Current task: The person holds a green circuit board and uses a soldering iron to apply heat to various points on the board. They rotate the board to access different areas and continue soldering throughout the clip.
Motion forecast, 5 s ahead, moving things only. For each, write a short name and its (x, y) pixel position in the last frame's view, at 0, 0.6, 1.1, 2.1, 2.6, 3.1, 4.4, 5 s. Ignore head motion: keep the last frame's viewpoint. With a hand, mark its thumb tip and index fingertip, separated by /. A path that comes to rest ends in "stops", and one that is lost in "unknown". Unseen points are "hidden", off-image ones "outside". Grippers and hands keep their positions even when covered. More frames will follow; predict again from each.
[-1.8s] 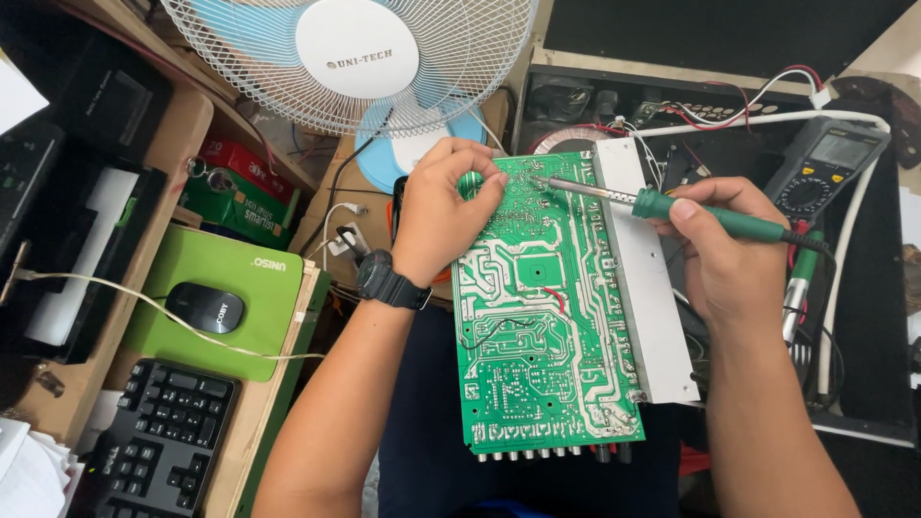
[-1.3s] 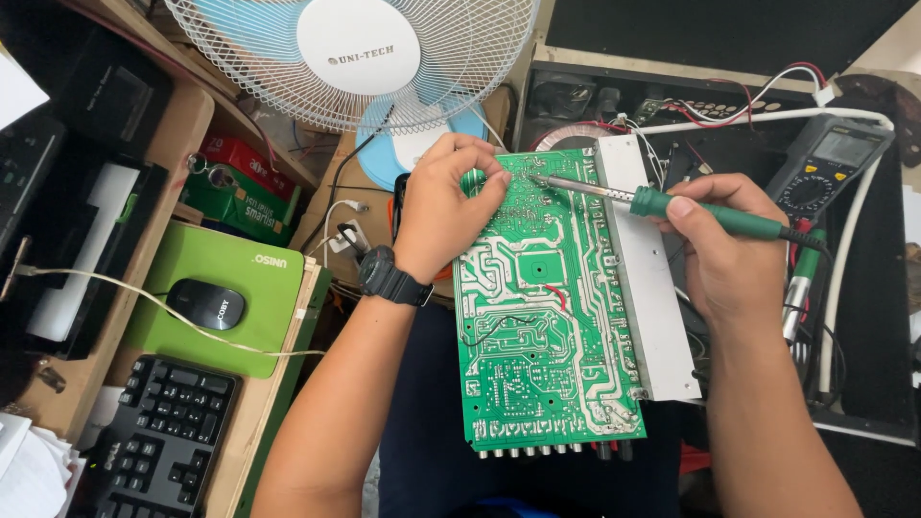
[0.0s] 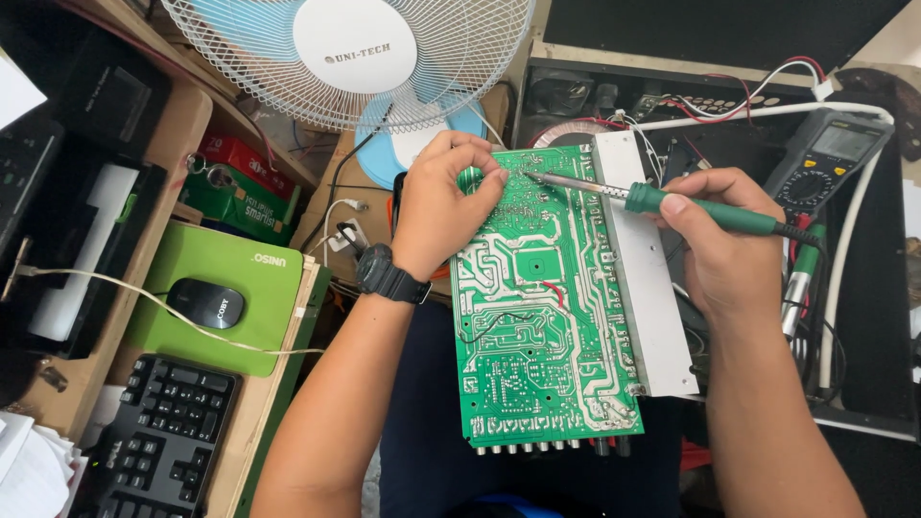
green-handled soldering iron: (656, 200) (656, 200) (655, 201) (655, 200) (675, 199) (668, 195) (673, 208) outside
left hand: (501, 171)/(496, 182) (502, 172)/(498, 180) (503, 172)/(499, 179) (490, 163)/(486, 175) (488, 164)/(482, 176) (491, 163)/(484, 169) (492, 186)/(486, 201) (534, 290)/(522, 294)
right hand: (667, 200)/(677, 190) (665, 200)/(676, 190) (664, 200)/(675, 189) (664, 200)/(674, 189) (686, 197)/(696, 189) (673, 188)/(684, 178) (675, 203)/(686, 193) outside

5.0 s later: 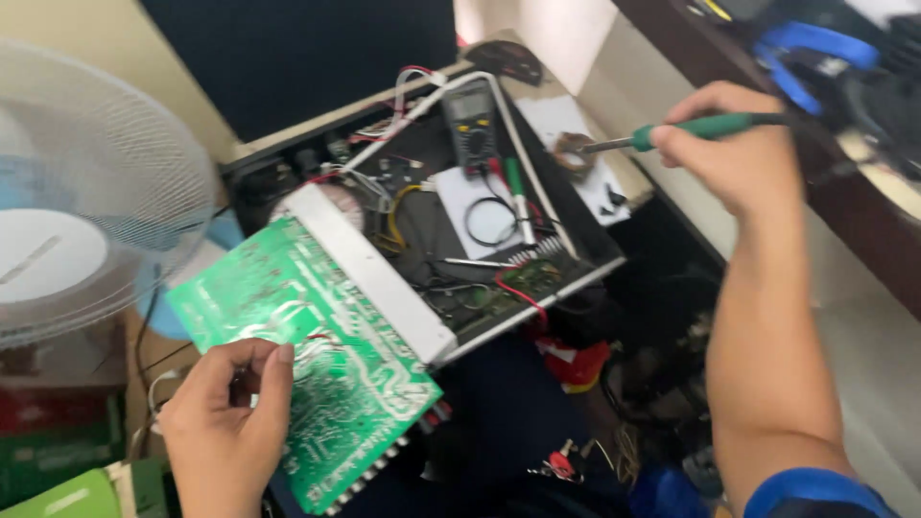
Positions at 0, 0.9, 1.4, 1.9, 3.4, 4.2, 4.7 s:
green circuit board with heatsink: (314, 345) (314, 345) (314, 345) (314, 345) (332, 331) (332, 372) (360, 405)
green-handled soldering iron: (662, 135) (640, 151) (611, 145) stops
left hand: (280, 351)/(276, 360) (355, 353)/(350, 356) (361, 347)/(352, 348) (356, 309)/(390, 293) (209, 334)/(196, 324) (163, 350)/(156, 320) (182, 373)/(222, 343)
right hand: (659, 135)/(671, 125) (631, 160)/(635, 153) (586, 162)/(625, 121) (427, 355)/(410, 321) (318, 286)/(349, 232) (374, 319)/(356, 213) (410, 348)/(388, 241)

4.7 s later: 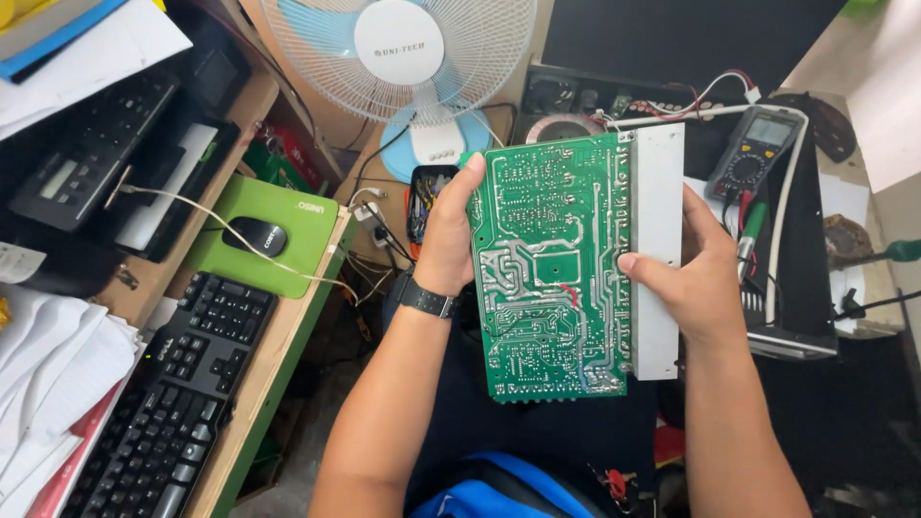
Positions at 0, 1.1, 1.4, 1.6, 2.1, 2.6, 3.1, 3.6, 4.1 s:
green circuit board with heatsink: (573, 265) (561, 261) (560, 261) (559, 262) (555, 260) (558, 263) (561, 264) (558, 269) (560, 272)
left hand: (487, 158)/(512, 161) (462, 144)/(486, 155) (475, 143)/(501, 155) (471, 145)/(498, 153) (465, 149)/(496, 154) (472, 147)/(505, 155) (480, 144)/(511, 155) (484, 164)/(512, 168) (489, 162)/(518, 167)
right hand: (617, 263)/(662, 175) (599, 255)/(637, 181) (600, 252)/(635, 178) (605, 240)/(636, 176) (603, 226)/(627, 171) (612, 227)/(630, 177) (623, 226)/(631, 177) stops

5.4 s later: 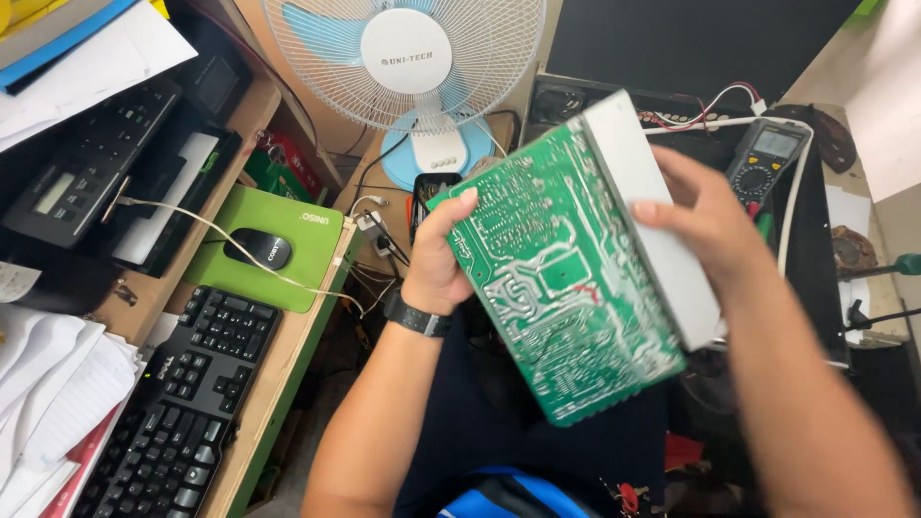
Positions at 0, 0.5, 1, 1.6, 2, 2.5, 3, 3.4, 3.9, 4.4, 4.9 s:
green circuit board with heatsink: (578, 262) (596, 218) (603, 201) (589, 211) (586, 211) (591, 210) (594, 202) stops
green-handled soldering iron: (909, 264) (909, 264) (909, 264) (909, 264) (909, 264) (909, 264) (909, 264) outside (920, 312) outside (884, 319)
left hand: (474, 194)/(513, 176) (487, 208)/(508, 195) (491, 218)/(468, 178) (488, 225)/(457, 181) (486, 224)/(455, 181) (487, 221)/(465, 180) (588, 244)/(603, 230) (700, 319)/(687, 314) (685, 308)/(676, 312) (676, 300)/(670, 308) (598, 264)/(600, 262)
right hand: (634, 215)/(618, 153) (599, 159)/(564, 117) (586, 154)/(537, 120) (576, 166)/(529, 136) (572, 168)/(530, 133) (610, 145)/(609, 125) (907, 301)/outside outside (914, 310)/(920, 300) outside (890, 324)/(916, 321)

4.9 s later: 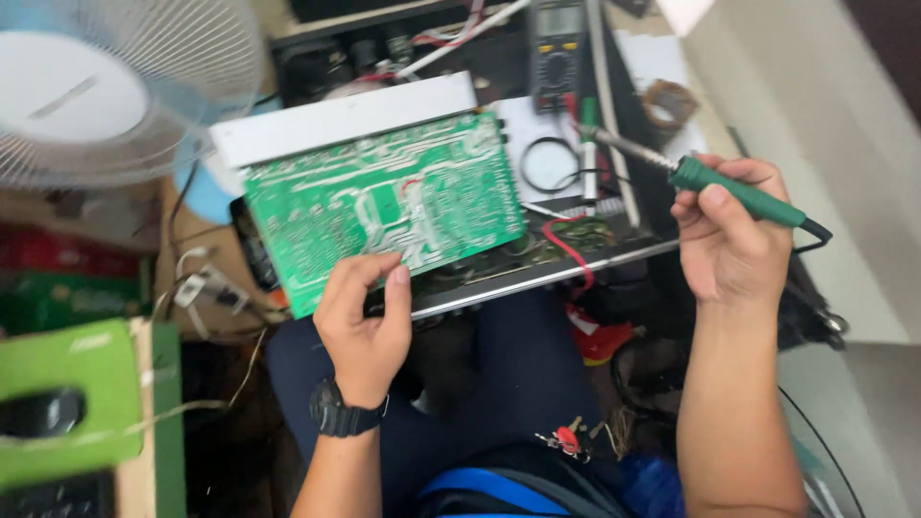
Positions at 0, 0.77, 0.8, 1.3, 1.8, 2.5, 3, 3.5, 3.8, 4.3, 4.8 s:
green-handled soldering iron: (705, 180) (436, 227) (434, 223) (425, 212) (422, 214) (454, 206) (433, 216) (424, 235) (412, 293) (360, 339) (356, 336)
left hand: (396, 269)/(399, 263) (271, 271)/(262, 244) (270, 270)/(261, 243) (270, 272)/(262, 248) (272, 272)/(256, 251) (274, 270)/(254, 250) (274, 272)/(255, 252) (271, 273)/(254, 252) (277, 272)/(255, 253) (274, 274)/(268, 252) (277, 272)/(271, 250)
right hand: (707, 190)/(729, 175) (443, 226)/(454, 219) (439, 222)/(451, 214) (434, 212)/(441, 201) (430, 214)/(438, 202) (466, 205)/(470, 194) (442, 214)/(445, 203) (432, 237)/(438, 220) (411, 312)/(424, 290) (365, 350)/(360, 350) (364, 346)/(353, 343)

